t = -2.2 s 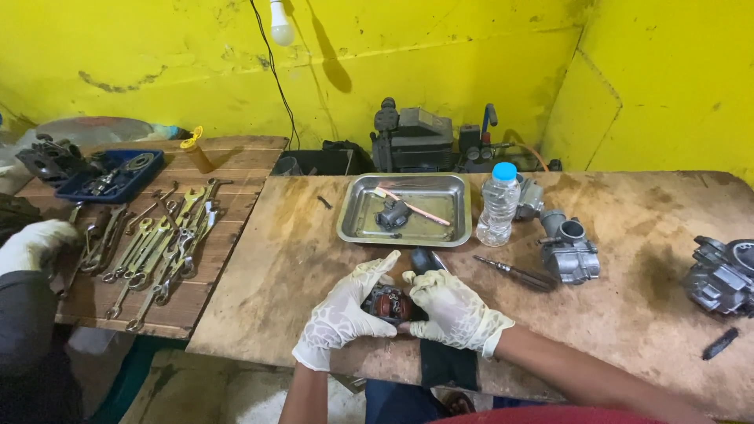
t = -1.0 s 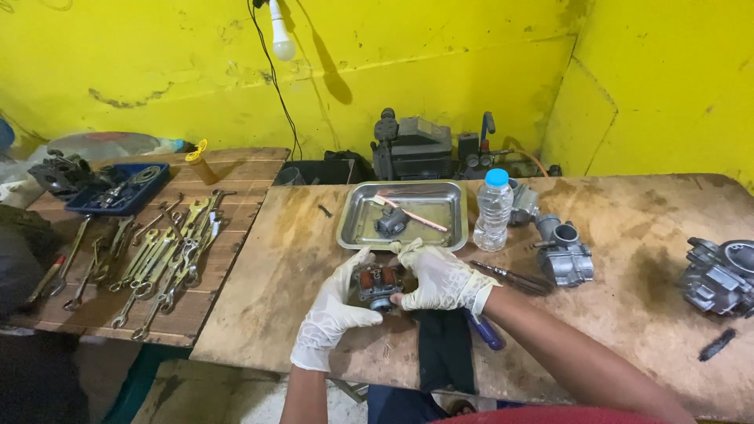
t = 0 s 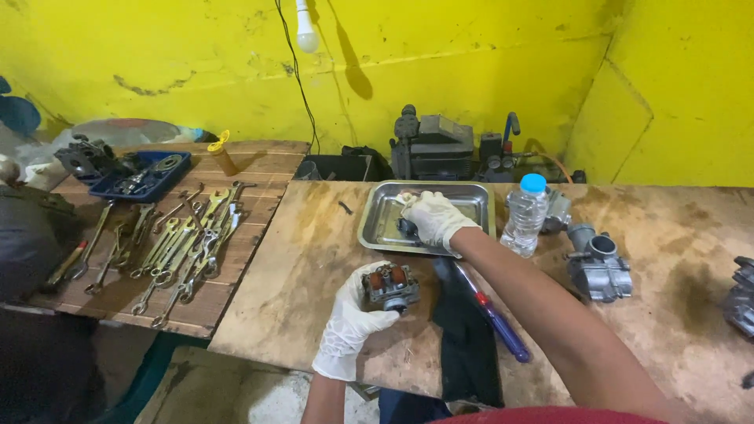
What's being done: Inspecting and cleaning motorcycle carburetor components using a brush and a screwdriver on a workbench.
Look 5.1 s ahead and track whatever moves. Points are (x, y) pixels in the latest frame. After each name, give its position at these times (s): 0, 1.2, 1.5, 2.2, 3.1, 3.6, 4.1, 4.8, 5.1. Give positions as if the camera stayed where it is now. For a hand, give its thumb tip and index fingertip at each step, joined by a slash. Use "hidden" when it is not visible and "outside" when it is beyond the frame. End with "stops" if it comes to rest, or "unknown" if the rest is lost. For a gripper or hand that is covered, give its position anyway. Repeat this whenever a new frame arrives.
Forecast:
dark gray carburetor float bowl: (408, 225) (390, 254) (386, 263) (388, 266) (408, 233) (427, 231) (421, 239) stops
right hand: (420, 226)/(406, 220) (395, 279)/(375, 250) (389, 286)/(375, 258) (391, 289)/(375, 261) (415, 238)/(402, 222) (429, 229)/(422, 218) (428, 230)/(413, 232) (413, 237)/(419, 228) (413, 238)/(418, 226)

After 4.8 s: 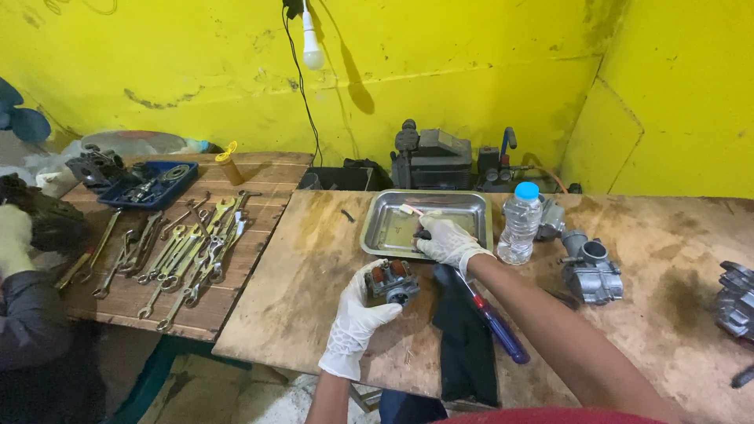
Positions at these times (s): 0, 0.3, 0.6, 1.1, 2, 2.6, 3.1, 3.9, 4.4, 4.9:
right hand: (413, 242)/(419, 234) (414, 243)/(419, 232) (415, 243)/(414, 237) (421, 246)/(422, 247) (424, 246)/(419, 245) (422, 247)/(419, 247) (410, 223)/(409, 227) (423, 231)/(430, 228) (427, 233)/(432, 218) (428, 234)/(429, 227)

